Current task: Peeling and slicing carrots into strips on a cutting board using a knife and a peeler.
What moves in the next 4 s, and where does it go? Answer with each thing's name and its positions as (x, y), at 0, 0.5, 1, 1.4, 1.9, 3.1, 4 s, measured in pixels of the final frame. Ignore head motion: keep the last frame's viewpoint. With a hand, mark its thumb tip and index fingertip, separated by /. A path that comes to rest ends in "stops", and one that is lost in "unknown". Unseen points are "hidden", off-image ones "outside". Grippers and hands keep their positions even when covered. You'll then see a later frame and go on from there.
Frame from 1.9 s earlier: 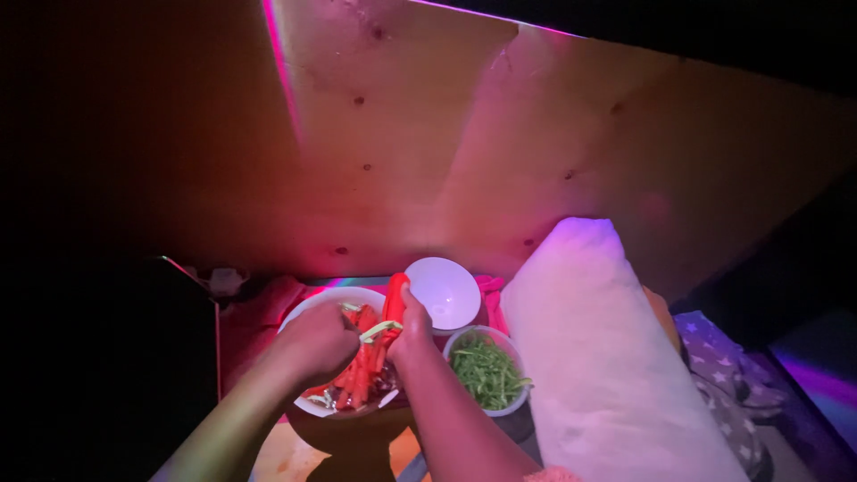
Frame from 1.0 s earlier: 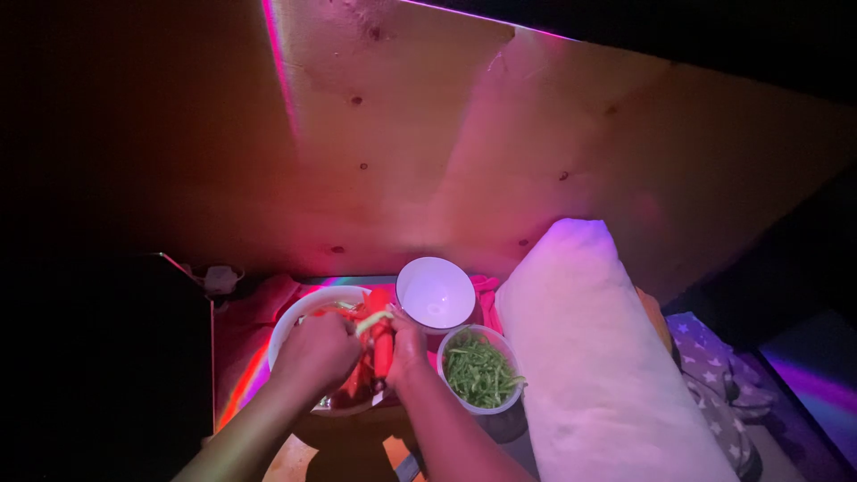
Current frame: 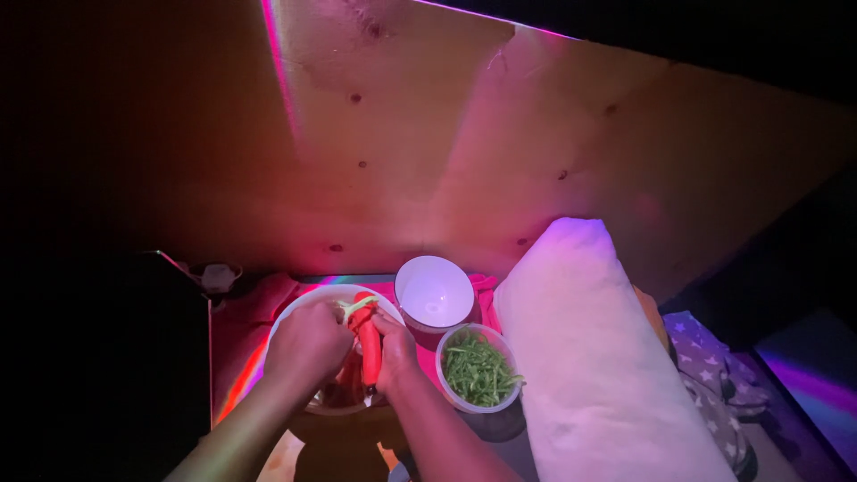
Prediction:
peeled carrot: (370, 341) (388, 331) (386, 324) (379, 337) (379, 342) (385, 322) (401, 307)
light green peeler: (344, 315) (366, 340) (335, 331) (346, 312) (340, 306) (366, 323) (357, 357)
left hand: (336, 331)/(338, 332) (348, 347)/(346, 358) (322, 340)/(325, 334) (340, 324)/(342, 324) (330, 317)/(335, 314) (359, 339)/(344, 340) (343, 357)/(334, 361)
right hand: (375, 314)/(362, 303) (393, 304)/(385, 299) (397, 298)/(382, 302) (387, 305)/(371, 303) (385, 307)/(366, 311) (388, 289)/(366, 298) (417, 283)/(402, 288)

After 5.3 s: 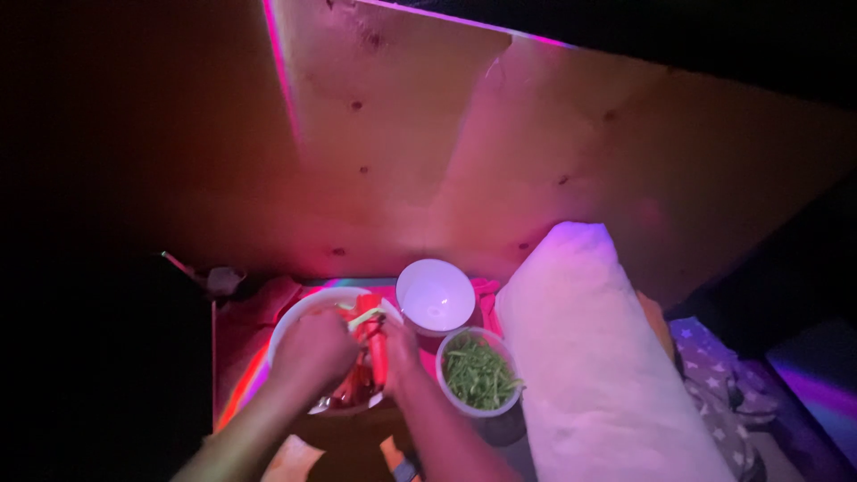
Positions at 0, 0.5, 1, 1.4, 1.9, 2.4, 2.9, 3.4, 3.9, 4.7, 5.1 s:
peeled carrot: (376, 341) (390, 311) (392, 309) (369, 347) (366, 343) (380, 309) (400, 298) (373, 337) (373, 337) (375, 343) (366, 346)
light green peeler: (352, 324) (356, 342) (336, 319) (333, 305) (335, 306) (349, 345) (336, 343) (332, 316) (320, 303) (338, 304) (337, 304)
left hand: (343, 339)/(338, 341) (340, 343)/(336, 349) (326, 328)/(325, 326) (328, 314)/(325, 309) (327, 318)/(328, 321) (334, 349)/(329, 348) (321, 348)/(310, 364) (325, 326)/(322, 323) (311, 316)/(314, 309) (329, 318)/(330, 304) (329, 320)/(325, 323)
right hand: (380, 317)/(366, 316) (406, 288)/(383, 289) (411, 284)/(387, 293) (377, 310)/(354, 318) (374, 306)/(356, 310) (395, 284)/(383, 280) (414, 271)/(400, 278) (385, 309)/(362, 318) (384, 309)/(364, 320) (377, 312)/(367, 299) (372, 309)/(353, 309)

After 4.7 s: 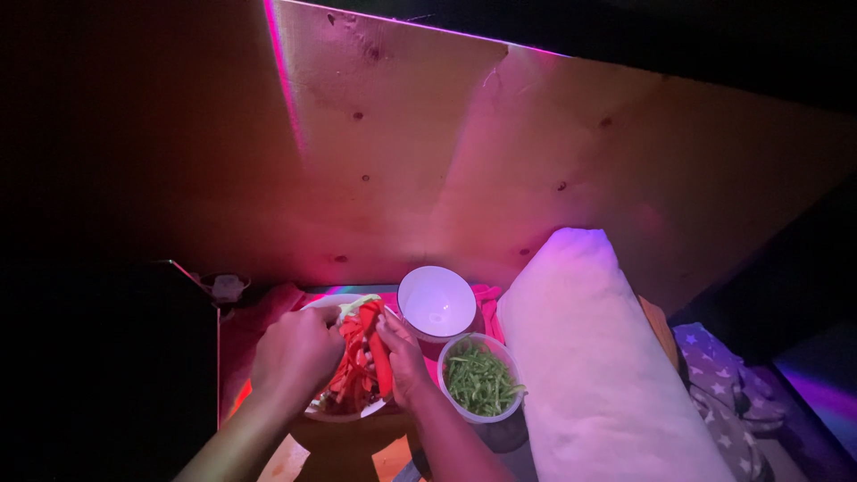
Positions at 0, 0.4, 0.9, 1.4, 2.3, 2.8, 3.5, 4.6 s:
peeled carrot: (379, 351) (370, 354) (389, 341) (383, 345) (381, 355) (385, 348) (393, 344) (375, 334)
light green peeler: (341, 313) (341, 313) (343, 328) (332, 306) (345, 324) (337, 314) (331, 343) (342, 320)
left hand: (333, 328)/(333, 313) (332, 329)/(329, 331) (325, 336)/(330, 336) (324, 317)/(322, 314) (336, 337)/(337, 338) (327, 319)/(326, 310) (320, 341)/(323, 342) (336, 329)/(333, 316)
right hand: (381, 319)/(370, 307) (376, 317)/(357, 316) (396, 302)/(370, 321) (397, 307)/(372, 332) (390, 308)/(367, 325) (397, 304)/(372, 319) (377, 321)/(378, 316) (385, 317)/(374, 307)

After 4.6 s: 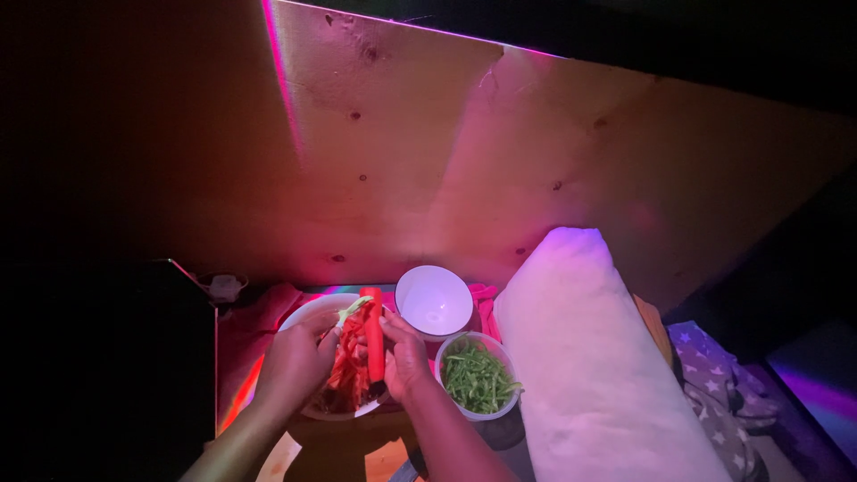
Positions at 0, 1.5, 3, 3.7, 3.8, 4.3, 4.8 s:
peeled carrot: (374, 335) (382, 323) (374, 343) (395, 327) (390, 328) (382, 343) (390, 362)
light green peeler: (341, 320) (360, 338) (351, 318) (355, 352) (344, 336) (334, 331) (338, 376)
left hand: (335, 330)/(332, 317) (353, 346)/(352, 351) (346, 329)/(342, 334) (346, 358)/(344, 360) (338, 342)/(334, 343) (329, 334)/(325, 336) (346, 382)/(329, 351)
right hand: (384, 318)/(374, 307) (390, 308)/(387, 300) (379, 322)/(367, 312) (407, 311)/(396, 303) (401, 312)/(390, 308) (392, 319)/(371, 335) (396, 325)/(373, 353)

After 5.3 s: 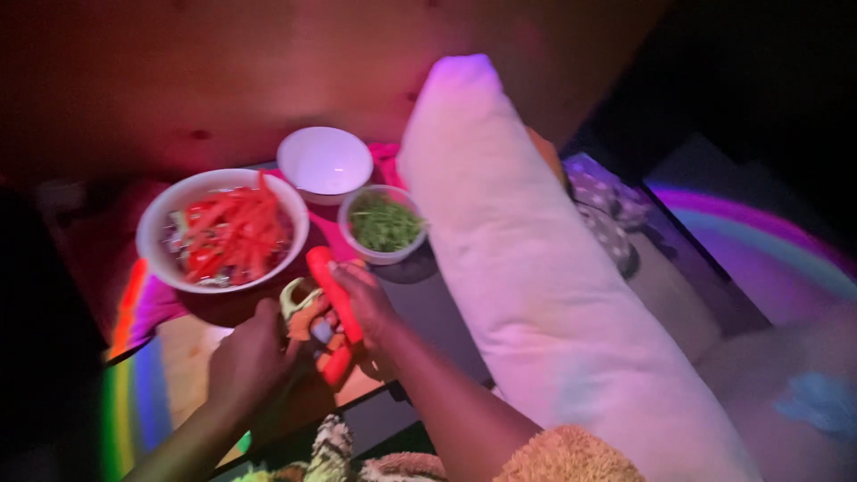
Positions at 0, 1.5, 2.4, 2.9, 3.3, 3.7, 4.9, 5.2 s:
peeled carrot: (335, 293) (355, 281) (363, 316) (367, 313) (372, 312) (327, 297) (292, 276) (290, 275)
light green peeler: (285, 321) (261, 343) stops
kitchen knife: (319, 331) (319, 331) (319, 331) (319, 331) (322, 305) (270, 240) (225, 158) (231, 166)
left hand: (299, 337)/(272, 323) (347, 338)/(322, 327) (334, 330)/(315, 330) (319, 353)/(303, 343) (304, 334)/(300, 334) (282, 299)/(260, 297) (272, 231)/(256, 255) (272, 235)/(262, 267)
right hand: (336, 264)/(326, 276) (362, 248)/(340, 280) (363, 288)/(349, 302) (365, 285)/(354, 302) (373, 284)/(359, 320) (331, 271)/(309, 300) (283, 238)/(267, 246) (285, 240)/(270, 244)

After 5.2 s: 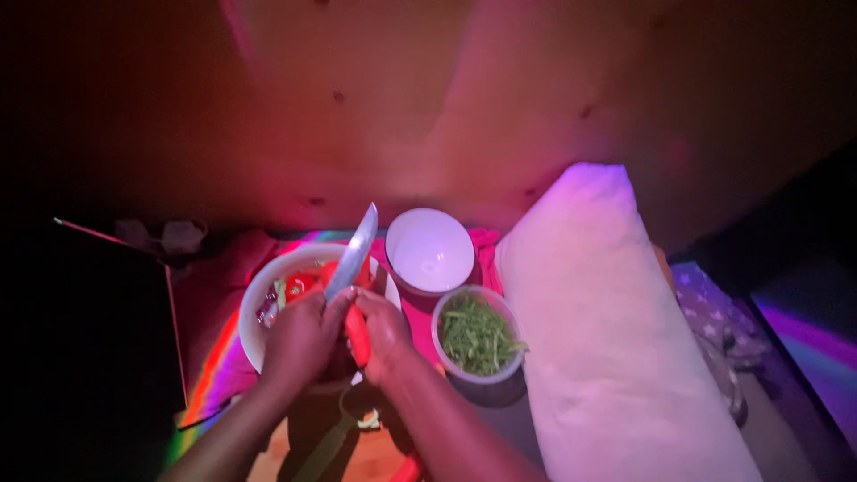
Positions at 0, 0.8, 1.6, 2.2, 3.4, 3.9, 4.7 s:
peeled carrot: (356, 331) (373, 315) (368, 339) (359, 346) (355, 303) (366, 326) (363, 322)
kitchen knife: (348, 265) (342, 252) (365, 265) (345, 276) (324, 259) (319, 261) (354, 263)
left hand: (350, 292)/(331, 319) (343, 294)/(321, 274) (363, 299)/(325, 303) (353, 301)/(324, 332) (329, 291)/(303, 313) (323, 302)/(306, 279) (331, 333)/(333, 301)
right hand: (358, 291)/(342, 293) (386, 296)/(365, 303) (369, 303)/(348, 298) (362, 307)/(341, 303) (369, 295)/(363, 303) (382, 305)/(359, 312) (359, 323)/(348, 294)

